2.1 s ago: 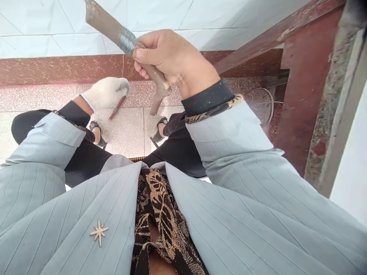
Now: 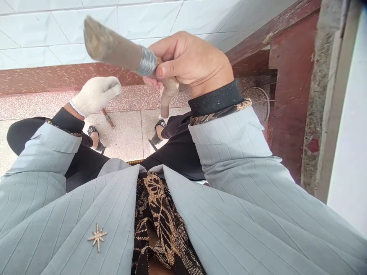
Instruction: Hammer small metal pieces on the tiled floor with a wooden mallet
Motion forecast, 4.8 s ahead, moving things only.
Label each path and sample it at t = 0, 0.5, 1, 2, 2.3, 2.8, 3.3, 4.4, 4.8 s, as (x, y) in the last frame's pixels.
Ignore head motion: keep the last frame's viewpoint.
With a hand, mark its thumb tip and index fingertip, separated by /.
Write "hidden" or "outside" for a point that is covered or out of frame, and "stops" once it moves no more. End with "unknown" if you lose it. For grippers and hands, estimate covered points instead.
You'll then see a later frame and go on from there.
forked wooden stick wrapped with wire: (149, 64) (140, 99) (129, 74) (133, 64) (143, 56) (140, 114) (146, 46) (144, 100) (140, 63)
left hand: (117, 87)/(118, 94) (125, 103)/(121, 105) (125, 94)/(125, 99) (123, 99)/(115, 107) (130, 108)/(129, 111) (126, 92)/(127, 92) (130, 104)/(129, 107) (129, 101)/(127, 103) (125, 96)/(125, 100)
right hand: (136, 66)/(138, 79) (145, 102)/(147, 100) (129, 90)/(131, 94) (134, 79)/(138, 84) (138, 66)/(141, 70) (146, 114)/(150, 117) (139, 56)/(143, 64) (141, 98)/(148, 95) (133, 78)/(144, 82)

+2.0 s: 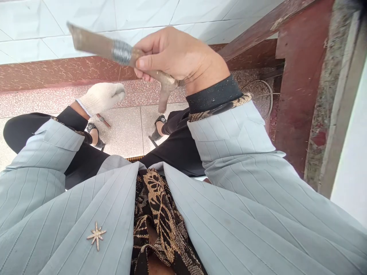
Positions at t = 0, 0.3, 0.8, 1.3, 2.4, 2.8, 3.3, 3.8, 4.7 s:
forked wooden stick wrapped with wire: (130, 56) (141, 47) (139, 109) (144, 36) (143, 95) (137, 55) (141, 85) (133, 52) (144, 35)
left hand: (122, 95)/(113, 103) (128, 104)/(127, 107) (124, 87)/(125, 87) (128, 100)/(128, 102) (127, 97)/(126, 99) (123, 91)/(123, 96) (127, 100)/(127, 102) (127, 93)/(127, 96) (127, 94)/(131, 97)
right hand: (131, 72)/(136, 77) (136, 59)/(139, 62) (145, 109)/(149, 112) (137, 48)/(141, 56) (139, 93)/(147, 90) (131, 71)/(142, 75) (130, 80)/(135, 83) (127, 62)/(138, 72) (145, 46)/(151, 52)

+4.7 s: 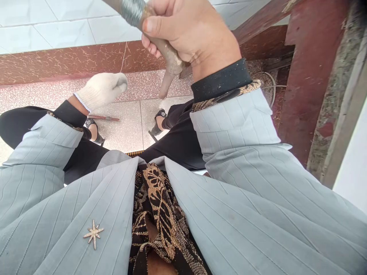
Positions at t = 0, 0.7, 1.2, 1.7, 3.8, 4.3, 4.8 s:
forked wooden stick wrapped with wire: (142, 17) (138, 103) (136, 47) (131, 73) (135, 94) (138, 79) (140, 59)
left hand: (125, 86)/(129, 91) (126, 93)/(127, 92) (128, 95)/(129, 98) (127, 87)/(129, 91) (115, 72)/(118, 78) (129, 95)/(127, 103) (128, 84)/(130, 91)
right hand: (142, 30)/(150, 37) (145, 104)/(146, 106) (136, 58)/(138, 63) (136, 83)/(136, 88) (139, 96)/(140, 99) (142, 85)/(146, 86) (138, 71)/(142, 73)

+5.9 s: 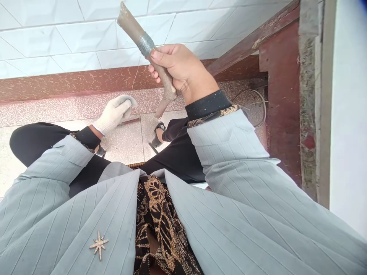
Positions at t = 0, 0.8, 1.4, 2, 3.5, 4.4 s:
forked wooden stick wrapped with wire: (151, 55) (146, 57) (138, 71) (131, 77) (127, 85) (128, 90)
left hand: (133, 103)/(135, 107) (133, 106)/(135, 112) (122, 95)/(126, 97) (122, 101)/(124, 100) (124, 103)/(114, 108) (118, 103)/(117, 104)
right hand: (139, 55)/(150, 61) (135, 52)/(145, 65) (123, 83)/(127, 73) (122, 92)/(126, 82) (121, 99)/(123, 90) (120, 96)/(124, 91)

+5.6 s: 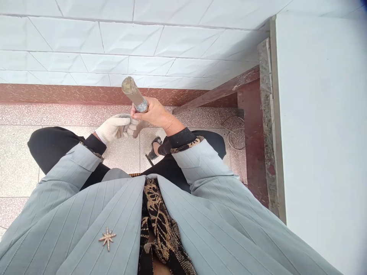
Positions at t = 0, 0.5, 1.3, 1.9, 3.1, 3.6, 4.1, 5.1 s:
forked wooden stick wrapped with wire: (142, 107) (142, 113) (141, 108) (143, 107) (143, 107) (148, 102) (146, 102) (140, 131)
left hand: (134, 121)/(133, 122) (134, 131)/(131, 131) (132, 121)/(132, 118) (128, 118)/(130, 118) (126, 120)/(129, 119) (125, 119)/(127, 118) (127, 116)/(129, 116) (131, 125)/(133, 128)
right hand: (126, 118)/(135, 111) (128, 130)/(133, 120) (132, 116)/(137, 112) (130, 114)/(136, 109) (131, 113)/(135, 108) (135, 90)/(141, 102) (142, 106)/(141, 105) (141, 137)/(139, 136)

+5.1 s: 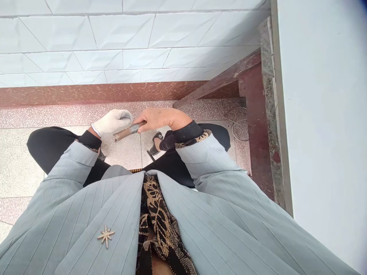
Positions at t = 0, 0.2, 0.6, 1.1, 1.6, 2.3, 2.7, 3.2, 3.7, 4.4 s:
forked wooden stick wrapped with wire: (138, 127) (136, 124) (143, 96) (139, 126) (146, 90) (140, 131) (143, 91) (141, 136) (146, 93) (139, 104)
right hand: (139, 133)/(137, 133) (140, 130)/(136, 130) (140, 103)/(140, 100) (143, 131)/(138, 132) (139, 88)/(144, 95) (143, 133)/(141, 133) (138, 96)/(143, 99) (145, 137)/(147, 135) (142, 100)/(145, 100) (138, 110)/(141, 110)

